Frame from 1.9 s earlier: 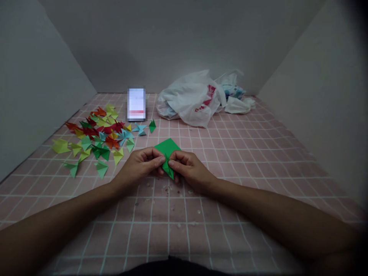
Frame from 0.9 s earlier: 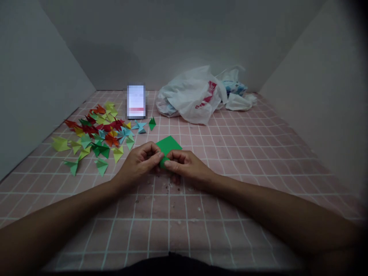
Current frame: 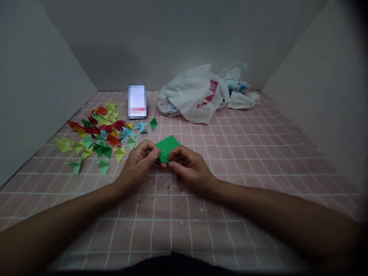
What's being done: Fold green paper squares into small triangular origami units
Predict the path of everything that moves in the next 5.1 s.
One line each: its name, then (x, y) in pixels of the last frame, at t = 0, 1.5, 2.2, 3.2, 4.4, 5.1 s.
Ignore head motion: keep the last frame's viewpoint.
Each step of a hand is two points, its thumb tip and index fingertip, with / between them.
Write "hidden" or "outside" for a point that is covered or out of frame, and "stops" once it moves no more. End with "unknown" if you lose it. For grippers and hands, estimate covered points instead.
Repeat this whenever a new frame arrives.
left hand: (162, 149)/(158, 155) (166, 159)/(165, 159) stops
right hand: (167, 165)/(170, 163) (174, 157)/(179, 151) (175, 157)/(180, 152) (167, 157)/(172, 160) (173, 157)/(177, 161) (171, 158)/(175, 162)

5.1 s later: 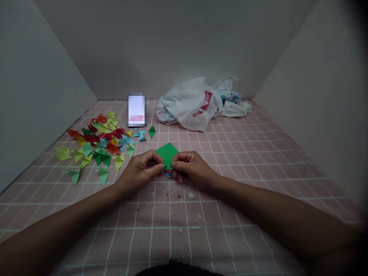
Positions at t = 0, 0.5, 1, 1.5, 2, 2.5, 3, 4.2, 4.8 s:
left hand: (165, 165)/(161, 167) (163, 163)/(159, 165) (165, 165)/(160, 166) (167, 167)/(160, 155) (163, 158)/(162, 155) (164, 160)/(162, 154) (164, 161)/(160, 158) (161, 158)/(159, 153) (166, 162)/(158, 172)

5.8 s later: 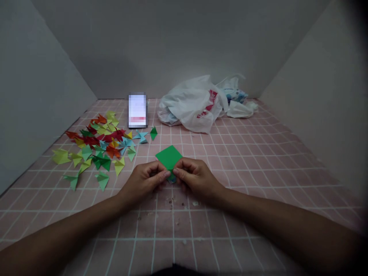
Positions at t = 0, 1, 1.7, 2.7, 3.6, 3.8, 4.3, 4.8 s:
left hand: (171, 173)/(165, 180) (174, 172)/(169, 181) (171, 171)/(168, 172) (169, 175)/(166, 172) (168, 171)/(165, 174) (169, 173)/(165, 175) (166, 165)/(167, 171) (167, 168)/(165, 174)
right hand: (172, 170)/(178, 177) (169, 176)/(169, 176) (173, 166)/(176, 171) (173, 167)/(173, 163) (170, 176)/(176, 177) (169, 178)/(175, 176) (170, 174)/(175, 178) (169, 174)/(175, 181)

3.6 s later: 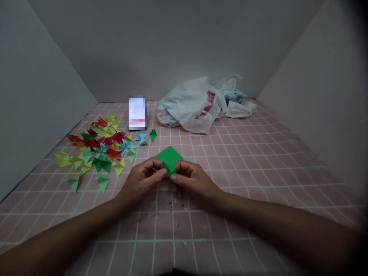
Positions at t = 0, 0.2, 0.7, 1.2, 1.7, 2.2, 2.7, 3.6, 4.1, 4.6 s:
right hand: (169, 177)/(175, 177) (168, 179)/(174, 177) (169, 175)/(174, 178) (168, 175)/(174, 182) (168, 174)/(173, 185) (171, 171)/(176, 180) (171, 170)/(176, 182) (171, 172)/(176, 184) (169, 173)/(175, 186) (172, 173)/(182, 184)

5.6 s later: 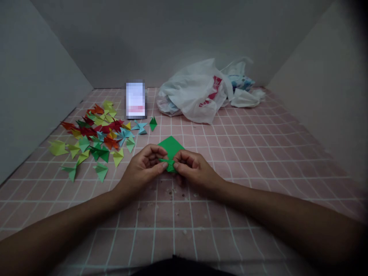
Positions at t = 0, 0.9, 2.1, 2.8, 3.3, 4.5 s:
left hand: (169, 164)/(164, 157) (167, 166)/(167, 166) (169, 167)/(168, 168) (171, 163)/(167, 163) (166, 155)/(168, 158) (170, 167)/(165, 170)

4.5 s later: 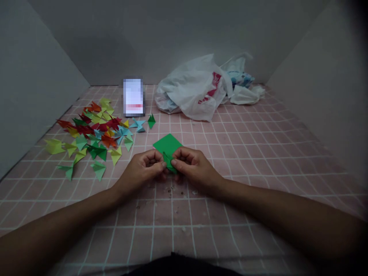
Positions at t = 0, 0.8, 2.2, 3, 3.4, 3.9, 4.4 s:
left hand: (168, 165)/(164, 167) (168, 164)/(166, 162) (169, 160)/(166, 170) (167, 154)/(164, 164) (167, 155)/(163, 162) (168, 158)/(163, 162) (160, 146)/(163, 152)
right hand: (169, 163)/(175, 164) (171, 164)/(178, 168) (172, 155)/(177, 164) (166, 169)/(178, 174) (168, 162)/(175, 168) (168, 159)/(176, 168) (170, 155)/(176, 165)

